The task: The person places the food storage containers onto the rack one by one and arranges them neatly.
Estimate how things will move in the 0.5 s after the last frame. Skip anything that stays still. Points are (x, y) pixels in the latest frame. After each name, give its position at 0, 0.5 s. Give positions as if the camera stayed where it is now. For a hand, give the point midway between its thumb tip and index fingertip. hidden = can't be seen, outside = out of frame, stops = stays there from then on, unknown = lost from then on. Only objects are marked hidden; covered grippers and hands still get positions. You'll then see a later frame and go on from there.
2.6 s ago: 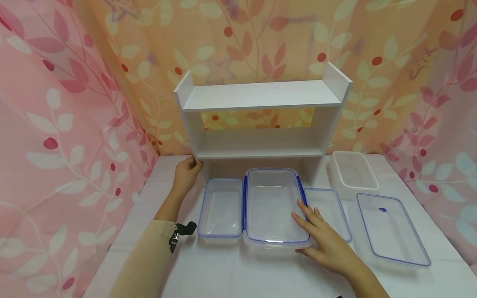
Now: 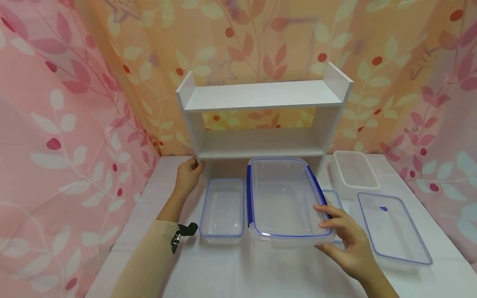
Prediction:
right hand: (320, 237) (334, 241)

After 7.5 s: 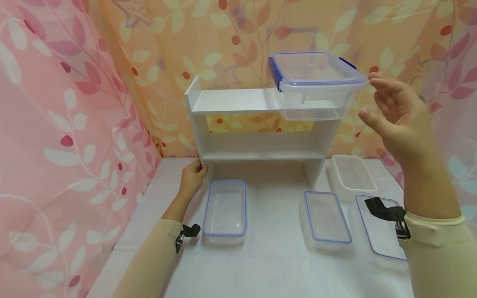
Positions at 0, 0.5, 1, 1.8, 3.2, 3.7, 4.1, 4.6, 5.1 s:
right hand: (368, 98) (355, 128) (319, 161) (267, 193) (242, 213) (237, 224) (233, 231) (233, 228) (235, 225)

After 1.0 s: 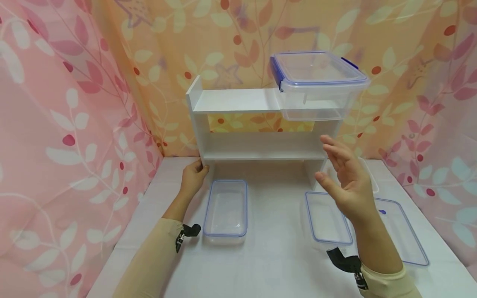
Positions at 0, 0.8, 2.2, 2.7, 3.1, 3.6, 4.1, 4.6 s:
right hand: (320, 162) (268, 194) (242, 213) (238, 224) (234, 231) (233, 228) (236, 225) (239, 221)

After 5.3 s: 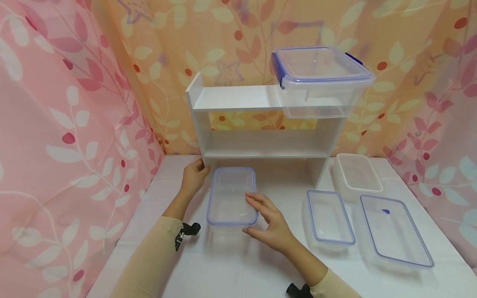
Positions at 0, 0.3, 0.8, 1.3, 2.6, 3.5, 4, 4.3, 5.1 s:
medium clear container with light blue rim: (233, 199) (236, 194) (236, 189) (237, 177) (228, 110) (219, 85) stops
right hand: (245, 216) (249, 213) (251, 210) (255, 199) (246, 116) (233, 81) (229, 84) stops

